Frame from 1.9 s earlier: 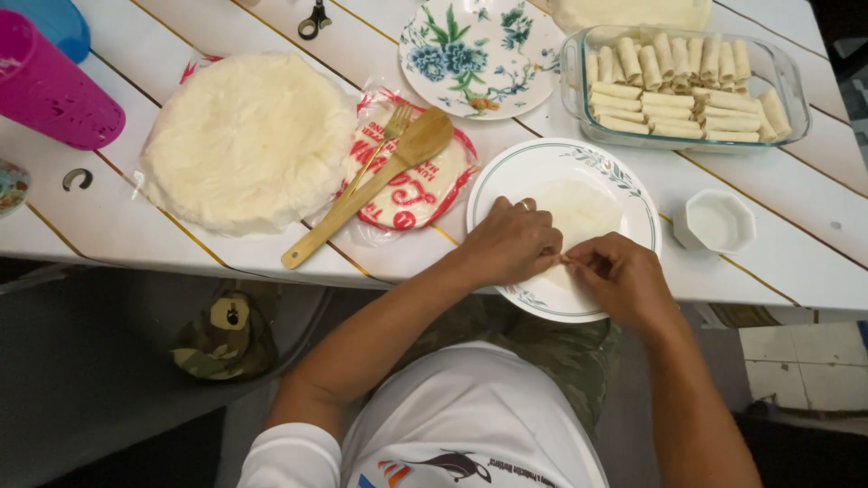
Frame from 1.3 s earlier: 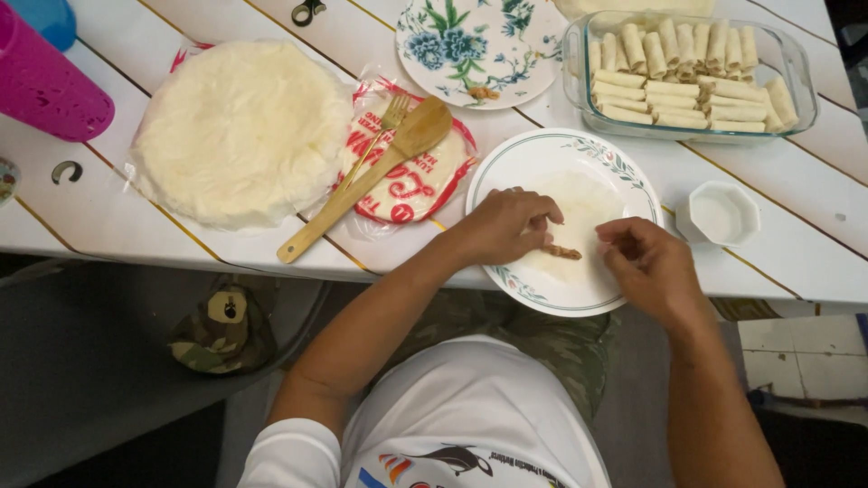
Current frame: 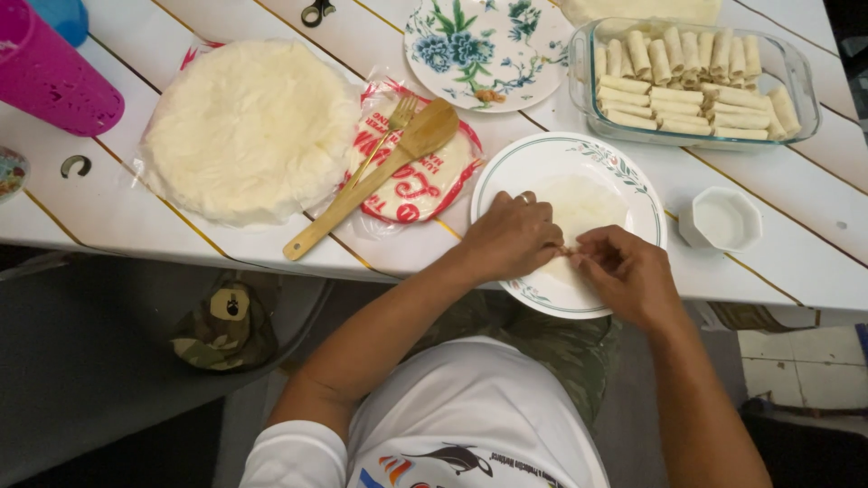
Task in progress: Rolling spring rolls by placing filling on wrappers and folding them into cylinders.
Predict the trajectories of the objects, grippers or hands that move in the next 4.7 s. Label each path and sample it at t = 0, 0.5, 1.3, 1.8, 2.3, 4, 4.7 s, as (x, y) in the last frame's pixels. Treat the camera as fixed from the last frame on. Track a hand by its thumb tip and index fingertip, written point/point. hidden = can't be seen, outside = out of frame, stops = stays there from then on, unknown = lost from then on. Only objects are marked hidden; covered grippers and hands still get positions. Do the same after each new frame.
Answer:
brown strip of filling: (568, 251) (570, 252) (564, 249) (569, 241) (583, 253) (593, 262) (593, 262)
left hand: (556, 249)/(556, 244) (554, 251)/(554, 243) (550, 254)/(555, 241) (552, 246)/(562, 228) (574, 233)/(569, 235) (573, 249)/(560, 239) (575, 249)/(574, 227)
right hand: (576, 260)/(579, 245) (580, 263)/(582, 243) (570, 259)/(576, 245) (573, 248)/(583, 224) (588, 257)/(599, 234) unknown

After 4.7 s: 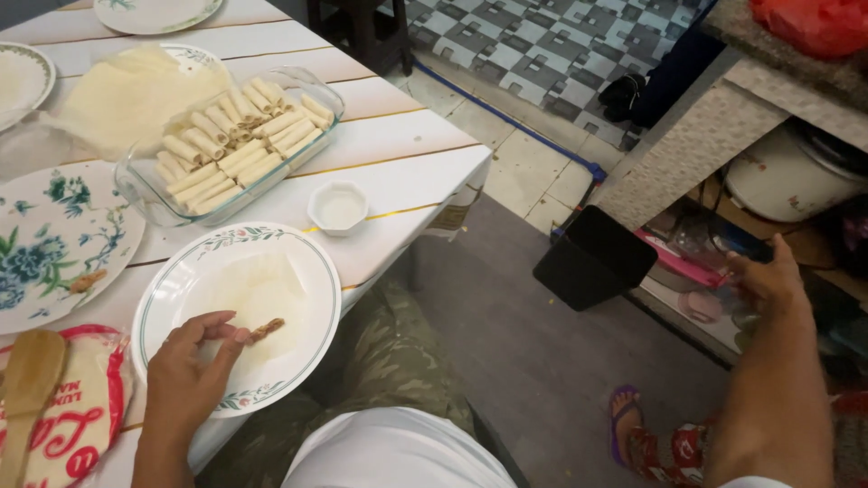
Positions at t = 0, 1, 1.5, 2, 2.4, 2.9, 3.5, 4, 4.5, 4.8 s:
left hand: (241, 335)/(232, 318) (241, 314)/(245, 295) (202, 318)/(211, 297) (211, 337)/(215, 324) (187, 336)/(191, 317) (120, 306)/(138, 288) outside (71, 288)/(63, 279) (76, 285)/(71, 296) (70, 288)/(74, 291)

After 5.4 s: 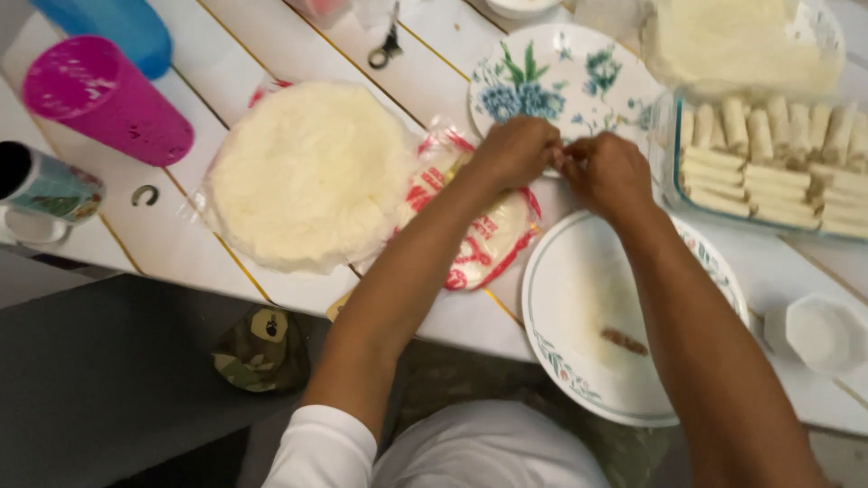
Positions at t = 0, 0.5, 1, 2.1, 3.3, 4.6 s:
left hand: (552, 159)/(558, 169) (565, 160)/(555, 161) (561, 149)/(559, 147) (628, 350)/(626, 340) (630, 357)/(638, 341) (618, 354)/(614, 345)
right hand: (564, 160)/(565, 155) (558, 160)/(572, 167) (597, 184)/(599, 189) (665, 365)/(662, 350) (655, 377)/(657, 352) (644, 366)/(643, 356)

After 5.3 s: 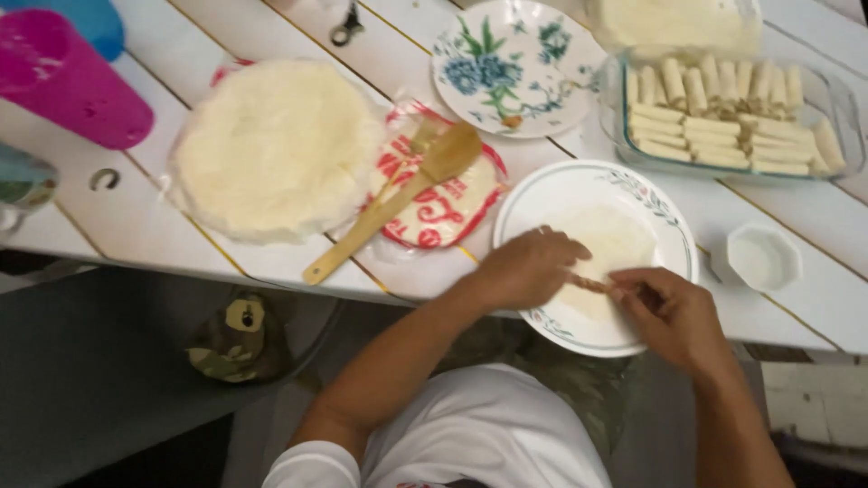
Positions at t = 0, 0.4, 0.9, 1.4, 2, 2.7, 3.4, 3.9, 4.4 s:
left hand: (565, 270)/(583, 265) (569, 266)/(588, 257) (566, 272)/(588, 263) (573, 272)/(582, 273) (575, 284)/(579, 276) (582, 281)/(586, 280) (567, 276)/(580, 263) (559, 244)/(581, 242) (559, 240)/(579, 237)
right hand: (620, 293)/(614, 279) (616, 297)/(611, 285) (631, 294)/(618, 276) (622, 295)/(611, 284) (610, 292)/(608, 282) (604, 292)/(602, 284) (632, 301)/(625, 279) (661, 280)/(658, 264) (638, 283)/(629, 262)

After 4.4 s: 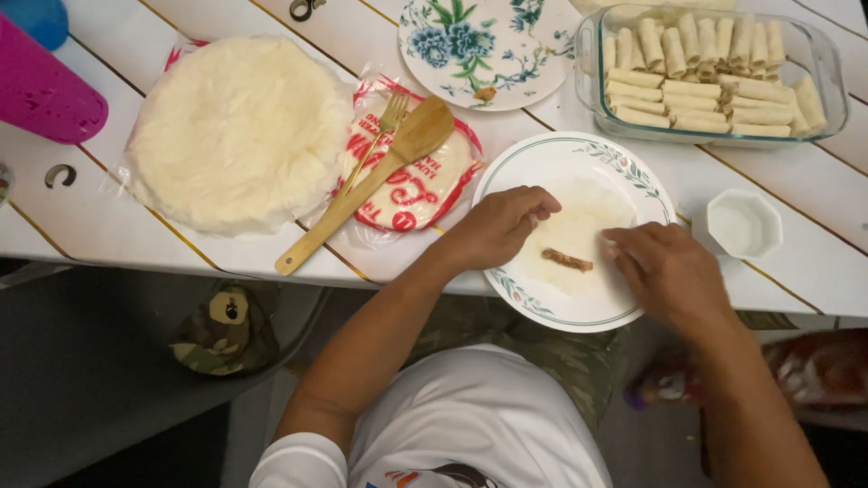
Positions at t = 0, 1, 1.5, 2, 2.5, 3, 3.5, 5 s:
left hand: (533, 217)/(554, 212) (542, 241)/(553, 234) (537, 234)/(554, 227) (548, 252)/(555, 244) (554, 261)/(556, 255) (549, 262)/(555, 245) (548, 257)/(552, 253) (549, 255)/(554, 239)
right hand: (614, 256)/(605, 235) (607, 271)/(599, 251) (651, 254)/(648, 240) (595, 274)/(590, 252) (578, 268)/(576, 259) (601, 278)/(594, 243) (602, 273)/(592, 249) (594, 270)/(591, 255)

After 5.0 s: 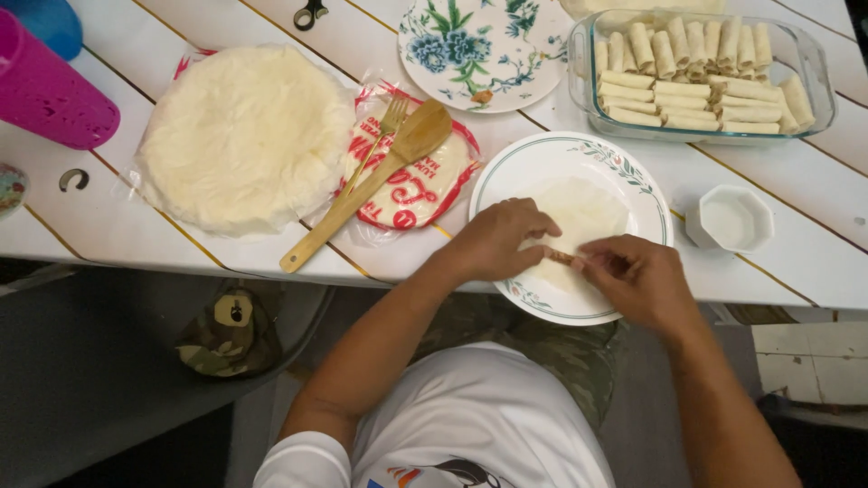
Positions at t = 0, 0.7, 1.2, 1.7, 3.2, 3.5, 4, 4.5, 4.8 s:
left hand: (544, 252)/(550, 237) (521, 262)/(533, 241) (527, 276)/(532, 249) (537, 284)/(554, 261) (549, 259)/(553, 257) (550, 253)/(557, 248) (549, 246)/(558, 239) (548, 249)/(555, 238) (545, 245)/(548, 241)
right hand: (589, 267)/(586, 252) (580, 292)/(598, 260) (566, 290)/(573, 280) (569, 287)/(574, 284) (576, 268)/(571, 263) (579, 261)/(577, 263) (584, 259)/(581, 251) (566, 271)/(566, 261) (570, 268)/(563, 259)

